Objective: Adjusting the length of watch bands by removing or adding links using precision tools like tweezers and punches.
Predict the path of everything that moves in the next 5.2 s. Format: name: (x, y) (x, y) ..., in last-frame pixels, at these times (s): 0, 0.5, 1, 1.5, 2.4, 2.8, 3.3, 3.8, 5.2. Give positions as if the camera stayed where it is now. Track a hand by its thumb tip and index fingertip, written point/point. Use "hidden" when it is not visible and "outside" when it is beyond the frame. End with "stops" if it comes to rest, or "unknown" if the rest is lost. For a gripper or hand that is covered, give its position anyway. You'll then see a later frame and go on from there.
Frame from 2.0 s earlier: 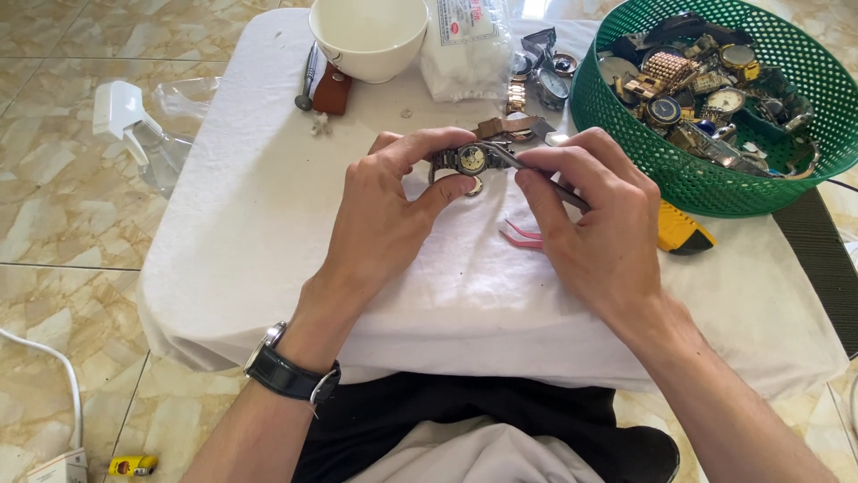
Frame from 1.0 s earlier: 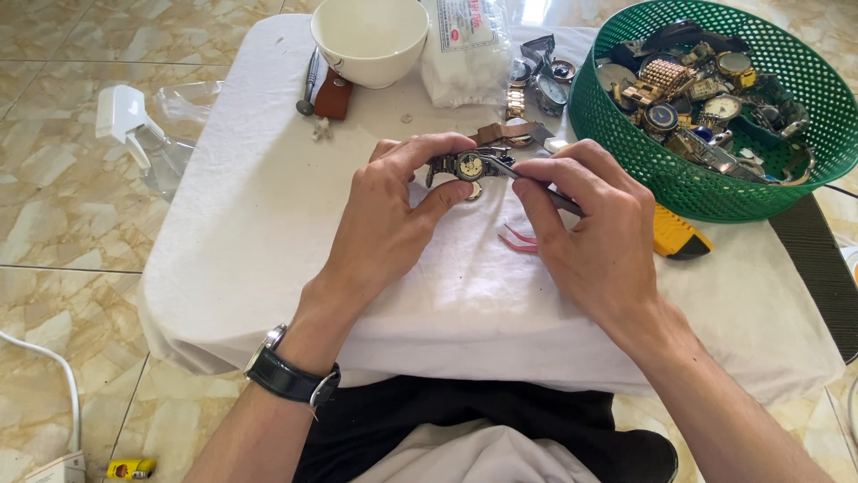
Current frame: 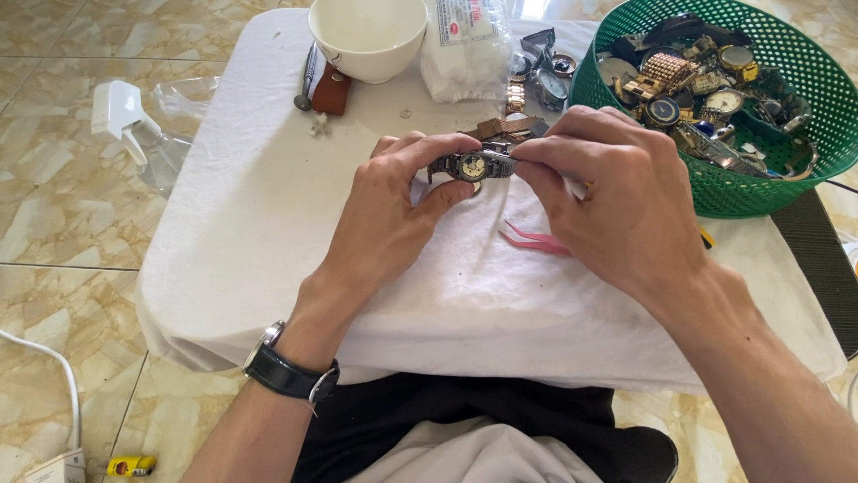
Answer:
small metal-link wristwatch with open back: (472, 166) (473, 168) (472, 167) (473, 167) (473, 171) (472, 172) (471, 172) (473, 181) (478, 202)
steel tweezers: (530, 164) (529, 161) (531, 162) (531, 159) (529, 163) (531, 164) (536, 162) (545, 179) (552, 189)
left hand: (474, 195)/(481, 145) (475, 195)/(482, 147) (474, 194)/(481, 146) (473, 195)/(480, 148) (475, 198)/(480, 153) (474, 199)/(481, 153) (475, 205)/(478, 154) (474, 210)/(477, 161) (462, 220)/(456, 194)
right hand: (527, 164)/(515, 156) (528, 167)/(515, 153) (531, 168)/(518, 150) (529, 161)/(516, 149) (537, 162)/(521, 155) (534, 164)/(521, 157) (537, 165)/(528, 150) (535, 187)/(533, 161) (552, 208)/(541, 188)

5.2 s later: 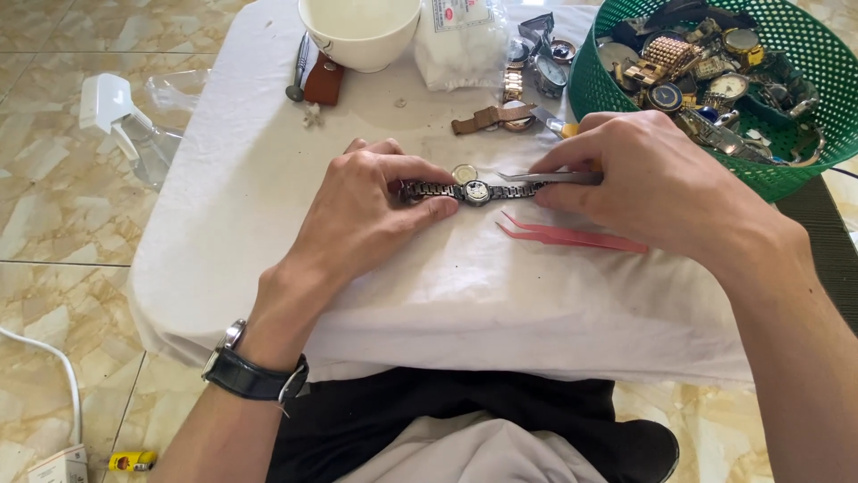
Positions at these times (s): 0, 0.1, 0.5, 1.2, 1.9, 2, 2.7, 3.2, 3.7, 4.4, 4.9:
steel tweezers: (552, 177) (554, 181) (530, 179) (698, 151) (669, 193) (667, 192) (669, 198) stops
left hand: (459, 211)/(454, 184) (458, 207)/(452, 184) (448, 190)/(437, 175) (627, 70)/(590, 94) (485, 59)/(490, 46) (477, 60)/(473, 25) (498, 77)/(501, 51) (502, 50)/(517, 43) (536, 27)/(554, 8) (521, 32)/(540, 26) (475, 54)/(495, 45)
right hand: (552, 197)/(541, 176) (551, 201)/(544, 178) (525, 189)/(518, 172) (693, 171)/(714, 134) (690, 184)/(695, 140) stops

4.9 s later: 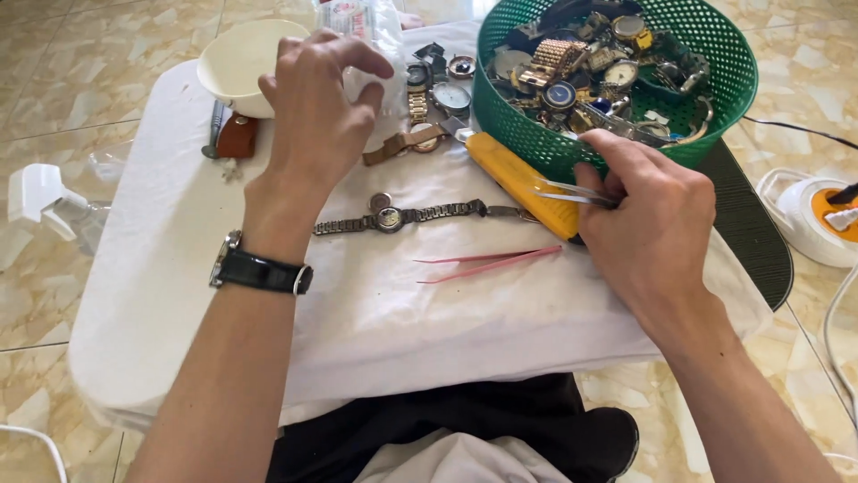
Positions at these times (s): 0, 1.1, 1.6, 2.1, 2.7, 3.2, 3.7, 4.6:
steel tweezers: (579, 195) (594, 190) (637, 166) (684, 154) (650, 37) (640, 33) (648, 34) (637, 40)
small watch case with gray dial: hidden hidden hidden hidden (583, 94) (586, 87) (579, 90) (559, 90)
left hand: (373, 91)/(388, 80) (521, 113)/(527, 112) (542, 134)/(550, 120) (555, 142)/(557, 126) (599, 110)/(588, 85) (594, 125)/(558, 50) (582, 125)/(579, 63) (561, 116)/(569, 59)
right hand: (591, 178)/(586, 132) (595, 158)/(594, 135) (618, 148)/(612, 135) (662, 138)/(654, 121) (611, 69)/(603, 78) (610, 80)/(605, 63) (613, 82)/(605, 65) (601, 81)/(596, 73)

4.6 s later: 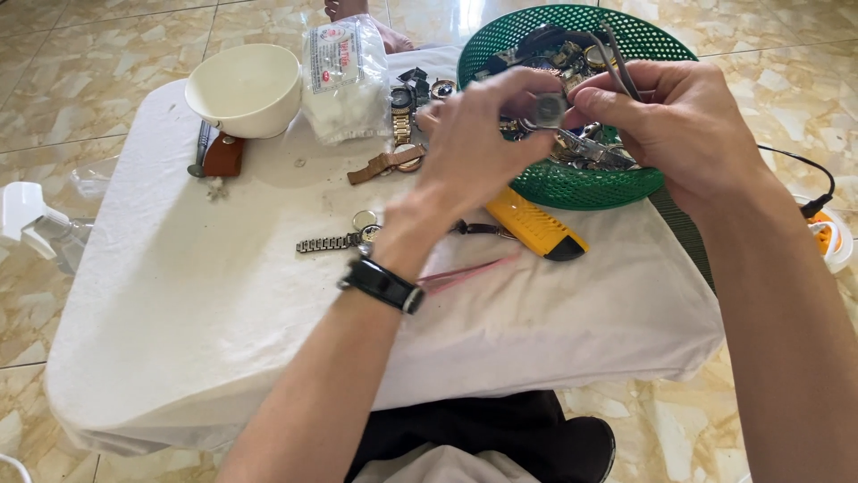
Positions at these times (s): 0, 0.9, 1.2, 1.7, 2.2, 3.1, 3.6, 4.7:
steel tweezers: (619, 67) (741, 60) (721, 84) (565, 52) (564, 80) (538, 112) (531, 129) (508, 46)
small watch case with gray dial: (547, 110) (446, 92) stops
round silver watch case with ringed interior: hidden hidden hidden hidden hidden (569, 128) (569, 128) (601, 137)
left hand: (549, 134)/(557, 82) (448, 109)/(431, 87) (461, 49)/(463, 31) (552, 89)/(544, 88) (539, 106)/(536, 90) (521, 122)/(508, 122) (514, 137)/(504, 134) (509, 80)/(520, 78)
right hand: (586, 103)/(582, 96) (730, 48)/(703, 52) (756, 32)/(700, 44) (618, 70)/(608, 74) (577, 161)/(590, 130) (601, 112)/(593, 110) (611, 155)/(603, 155) (608, 156)/(595, 142)

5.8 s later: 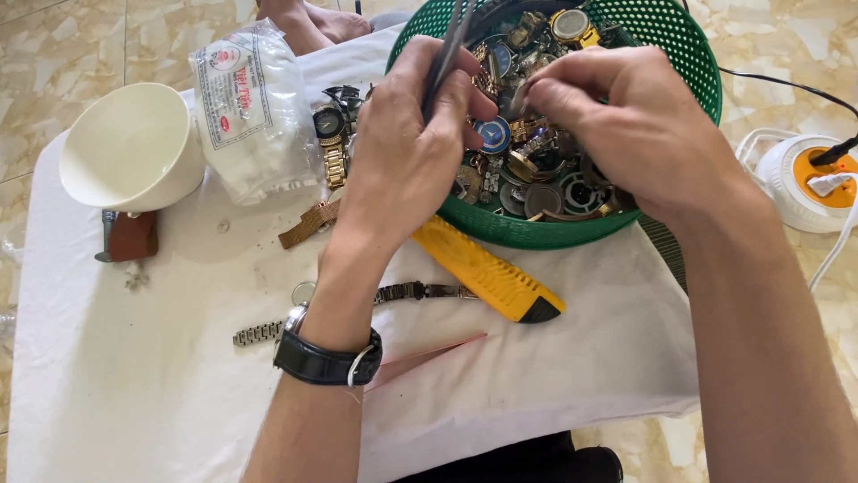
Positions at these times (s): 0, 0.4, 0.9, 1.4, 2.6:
steel tweezers: (448, 54) (459, 48) (501, 17) (476, 18) (514, 30)
left hand: (458, 83)/(475, 74) (464, 83)/(480, 76) (485, 56)/(481, 51) (468, 51)/(466, 47) (489, 76)/(485, 69)
right hand: (536, 95)/(519, 101) (545, 100)/(517, 88) (586, 96)/(546, 90) (573, 99)/(540, 77) (624, 85)/(583, 55)

